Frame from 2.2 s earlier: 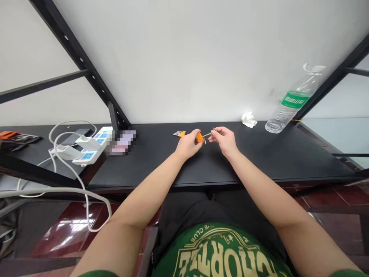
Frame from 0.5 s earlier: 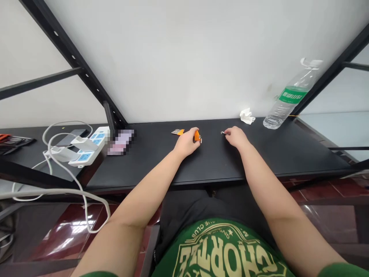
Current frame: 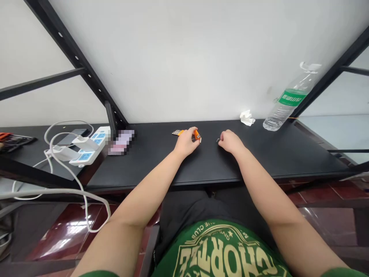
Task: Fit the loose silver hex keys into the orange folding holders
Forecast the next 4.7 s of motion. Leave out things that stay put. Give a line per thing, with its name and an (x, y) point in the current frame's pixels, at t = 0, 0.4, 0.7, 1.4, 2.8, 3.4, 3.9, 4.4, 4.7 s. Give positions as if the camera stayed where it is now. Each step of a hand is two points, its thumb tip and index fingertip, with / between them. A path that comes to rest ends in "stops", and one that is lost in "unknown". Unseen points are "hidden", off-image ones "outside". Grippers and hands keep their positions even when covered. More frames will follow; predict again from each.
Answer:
silver hex key: (219, 140) (207, 135) (206, 136) (204, 136) hidden hidden hidden hidden hidden
silver hex key: hidden hidden hidden (226, 135) (226, 135) (226, 135) (224, 135) (224, 137) (213, 134)
left hand: (198, 140)/(198, 130) (201, 143)/(202, 133) (202, 144)/(203, 135) (203, 142)/(204, 132) (205, 144)/(206, 136) (201, 143)/(202, 133) stops
right hand: (220, 142)/(220, 141) (210, 131)/(208, 131) (208, 132)/(207, 132) (205, 137)/(201, 134) (203, 144)/(199, 138) (228, 136)/(225, 136) (228, 136)/(225, 137) (225, 143)/(225, 142) (210, 139)/(210, 136)

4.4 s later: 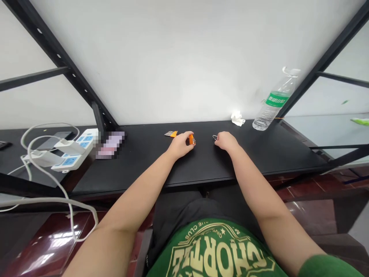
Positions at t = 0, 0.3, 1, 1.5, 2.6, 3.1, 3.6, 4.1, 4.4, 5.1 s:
silver hex key: (215, 138) (204, 136) (199, 138) (198, 139) hidden hidden hidden hidden hidden hidden
silver hex key: hidden hidden hidden hidden (218, 136) (216, 136) (215, 136) (214, 138) (209, 142) (199, 137)
right hand: (218, 144)/(217, 143) (202, 140)/(202, 137) (199, 136)/(199, 136) (198, 138)/(197, 138) (197, 134)/(196, 141) (206, 132)/(207, 137) (217, 137)/(214, 137) (217, 138)/(214, 140) (212, 145)/(211, 145) (200, 135)/(200, 135)

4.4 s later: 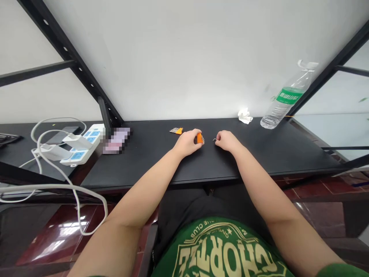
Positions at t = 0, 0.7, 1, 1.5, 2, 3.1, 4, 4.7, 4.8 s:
silver hex key: (215, 139) (206, 134) (205, 134) (204, 135) (204, 135) hidden hidden hidden hidden
right hand: (218, 142)/(217, 142) (207, 132)/(207, 131) (208, 132)/(207, 132) (207, 133)/(206, 133) (205, 135)/(203, 133) (204, 134)/(206, 136) (203, 138)/(205, 139) (212, 133)/(214, 134) (220, 134)/(221, 134)

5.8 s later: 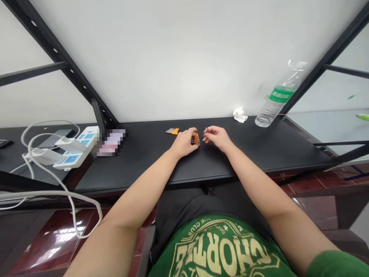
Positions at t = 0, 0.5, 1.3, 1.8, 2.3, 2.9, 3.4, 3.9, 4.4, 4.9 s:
right hand: (204, 134)/(205, 133) (201, 136)/(200, 135) (200, 136)/(199, 136) (202, 134)/(198, 134) (202, 135)/(201, 134) (197, 134)/(199, 138) (197, 136)/(199, 139) (198, 138)/(197, 138) (195, 138)/(195, 139) (196, 142)/(195, 140)

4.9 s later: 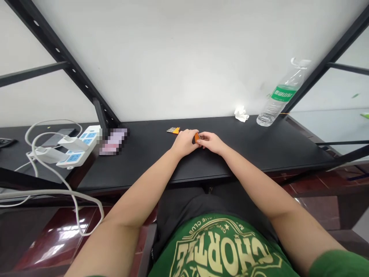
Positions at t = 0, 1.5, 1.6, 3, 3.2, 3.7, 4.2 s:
orange hex key holder: (197, 138) (206, 134) (206, 134) (194, 139) stops
orange hex key holder: (175, 131) (177, 133) (176, 132) (190, 138) stops
left hand: (198, 143)/(199, 133) (181, 136)/(176, 132) (179, 135)/(177, 129) (189, 135)/(190, 134) (190, 135)/(191, 135) (190, 137)/(191, 135) (188, 140)/(189, 134)
right hand: (197, 141)/(196, 139) (205, 137)/(206, 138) (206, 137)/(207, 138) (195, 143)/(194, 141) (195, 143)/(193, 141) (195, 143)/(197, 146) (197, 141)/(196, 144)

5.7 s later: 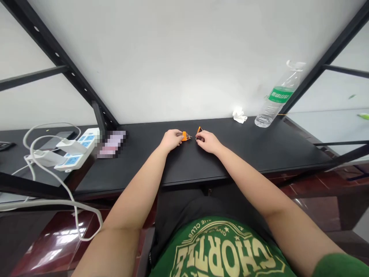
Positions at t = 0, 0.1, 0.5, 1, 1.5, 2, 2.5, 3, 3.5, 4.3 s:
right hand: (198, 141)/(195, 139) (198, 141)/(194, 137) (197, 141)/(194, 132) (196, 135)/(193, 131) (190, 137)/(192, 134) (192, 138)/(190, 140) (209, 134)/(207, 137) (215, 135)/(211, 136) (215, 135)/(212, 136) (214, 139)/(213, 140)

